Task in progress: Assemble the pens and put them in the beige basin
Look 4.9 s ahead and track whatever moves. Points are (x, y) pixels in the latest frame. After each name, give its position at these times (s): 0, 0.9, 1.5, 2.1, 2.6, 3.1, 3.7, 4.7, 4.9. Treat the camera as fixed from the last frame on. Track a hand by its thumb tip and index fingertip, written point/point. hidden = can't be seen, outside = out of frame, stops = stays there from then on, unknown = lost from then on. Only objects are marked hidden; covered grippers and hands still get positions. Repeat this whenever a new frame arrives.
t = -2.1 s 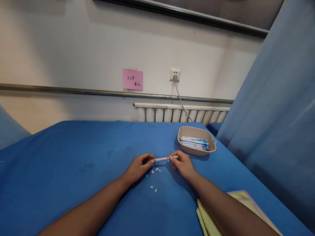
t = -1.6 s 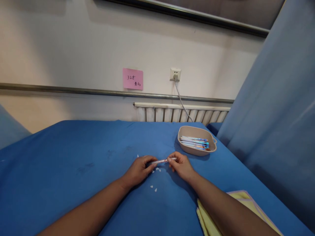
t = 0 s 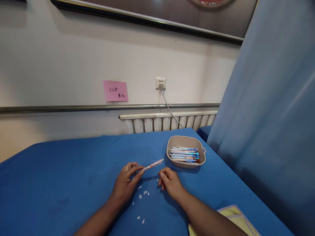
handful of small pen parts: (143, 195) (143, 195) (143, 195) (147, 198) (155, 192) hidden hidden (120, 192) (121, 196)
left hand: (145, 170)/(147, 168) (166, 144)/(169, 143) (146, 183)/(151, 184) (150, 226)/(145, 190) (163, 200)/(161, 178) (153, 192)/(158, 193) (158, 197)/(154, 194) (126, 182)/(121, 190) (125, 186)/(123, 190)
right hand: (159, 171)/(158, 175) (162, 178)/(158, 177) (162, 186)/(157, 180) (162, 180)/(158, 176) (160, 176)/(157, 176) (163, 176)/(163, 177) (162, 179)/(161, 180) (137, 209)/(135, 196) (136, 203)/(133, 201)

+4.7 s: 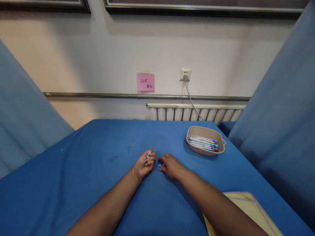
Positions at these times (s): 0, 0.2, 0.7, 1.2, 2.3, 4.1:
handful of small pen parts: (148, 157) (148, 159) (151, 162) (157, 166) (157, 165) hidden
left hand: (152, 151)/(150, 155) (152, 153)/(151, 155) (155, 155)/(155, 155) (160, 160)/(163, 156) (159, 159)/(161, 156) (203, 130)/(202, 129)
right hand: (160, 170)/(158, 162) (159, 166)/(157, 165) (167, 166)/(163, 164) (164, 159)/(163, 158) (163, 156)/(162, 157) (166, 153)/(164, 154)

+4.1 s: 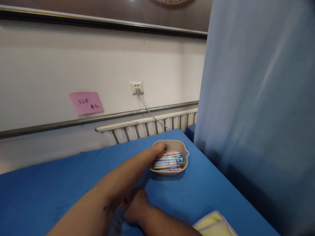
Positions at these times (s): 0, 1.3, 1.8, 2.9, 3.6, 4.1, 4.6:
beige basin: (169, 157) (169, 157) (169, 157) (169, 157) (161, 164) (99, 194) (109, 187)
bunch of pens: (168, 161) (168, 161) (168, 161) (168, 161) (158, 169) (87, 203) (89, 222)
left hand: (170, 148)/(169, 146) outside/(93, 227) (42, 208)/outside (74, 199)/(71, 177) (94, 230)/(102, 215) (70, 208)/(90, 195) (77, 209)/(87, 197)
right hand: (121, 204)/(121, 206) (122, 192)/(119, 176) (120, 177)/(129, 146) (109, 180)/(111, 174) (159, 183)/(157, 179) (111, 215)/(107, 217) (100, 227)/(90, 234)

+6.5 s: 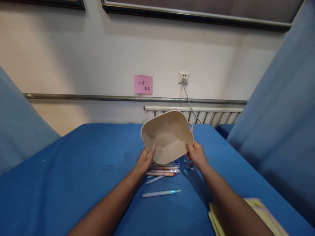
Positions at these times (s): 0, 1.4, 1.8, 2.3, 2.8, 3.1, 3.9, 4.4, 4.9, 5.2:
beige basin: (167, 136) (196, 136) stops
white and pink pen barrel: hidden (168, 158) (165, 151) (161, 149) (163, 150) (162, 150) (167, 149) (170, 144) (168, 148) (169, 149)
right hand: (187, 144)/(187, 146) (172, 159)/(170, 158) (170, 150)/(169, 151) (164, 150)/(162, 150) (166, 151)/(164, 151) (165, 152)/(164, 152) (167, 150)/(165, 150) (171, 147)/(170, 146) (168, 150)/(168, 152) (170, 150)/(170, 151)

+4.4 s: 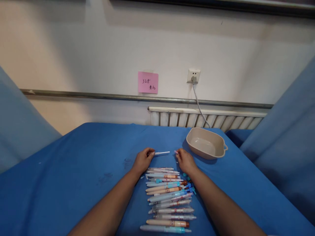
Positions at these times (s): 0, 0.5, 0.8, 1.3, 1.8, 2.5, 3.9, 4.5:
white and pink pen barrel: (176, 152) (173, 157) (175, 157) (176, 156) (178, 158) (177, 156) stops
translucent pen grip section: (155, 154) (156, 155) (156, 152) (159, 159) (159, 158) (158, 153) stops
thin white pen refill: (162, 153) (165, 156) (169, 156) stops
white and pink pen: hidden hidden (162, 169) (162, 169) (162, 169) (161, 169) (165, 158) (166, 159)
left hand: (154, 153)/(155, 152) (156, 155)/(157, 153) (154, 152)/(153, 150) (158, 160)/(159, 156) (157, 159)/(158, 159) (155, 157)/(157, 154) (161, 157)/(162, 160) (161, 158)/(163, 154)
right hand: (177, 156)/(175, 154) (174, 159)/(173, 161) (175, 159)/(176, 160) (174, 160)/(173, 155) (180, 161)/(179, 156) (165, 171)/(163, 169) (171, 159)/(168, 159) (171, 159)/(169, 159)

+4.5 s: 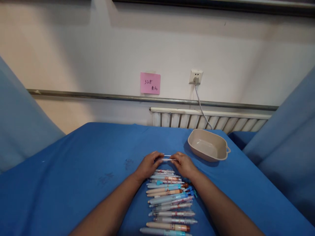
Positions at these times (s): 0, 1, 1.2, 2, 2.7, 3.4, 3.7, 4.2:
white and pink pen: (167, 160) (165, 150) (167, 155) (169, 161) (169, 158) (172, 159) (172, 159) hidden
white pen with red print: (164, 171) (164, 171) (164, 171) (164, 171) (164, 171) (160, 172) (162, 169) (166, 161)
left hand: (162, 159)/(164, 155) (151, 151)/(153, 150) (154, 153)/(157, 152) (156, 156)/(157, 153) (156, 157)/(159, 153) (157, 155)/(158, 152) (158, 155)/(159, 154) (162, 160)/(162, 164)
right hand: (172, 160)/(170, 160) (181, 154)/(181, 154) (177, 154)/(176, 155) (175, 161)/(175, 161) (178, 159)/(176, 158) (166, 175)/(167, 171) (168, 171)/(168, 171) (170, 162)/(170, 165)

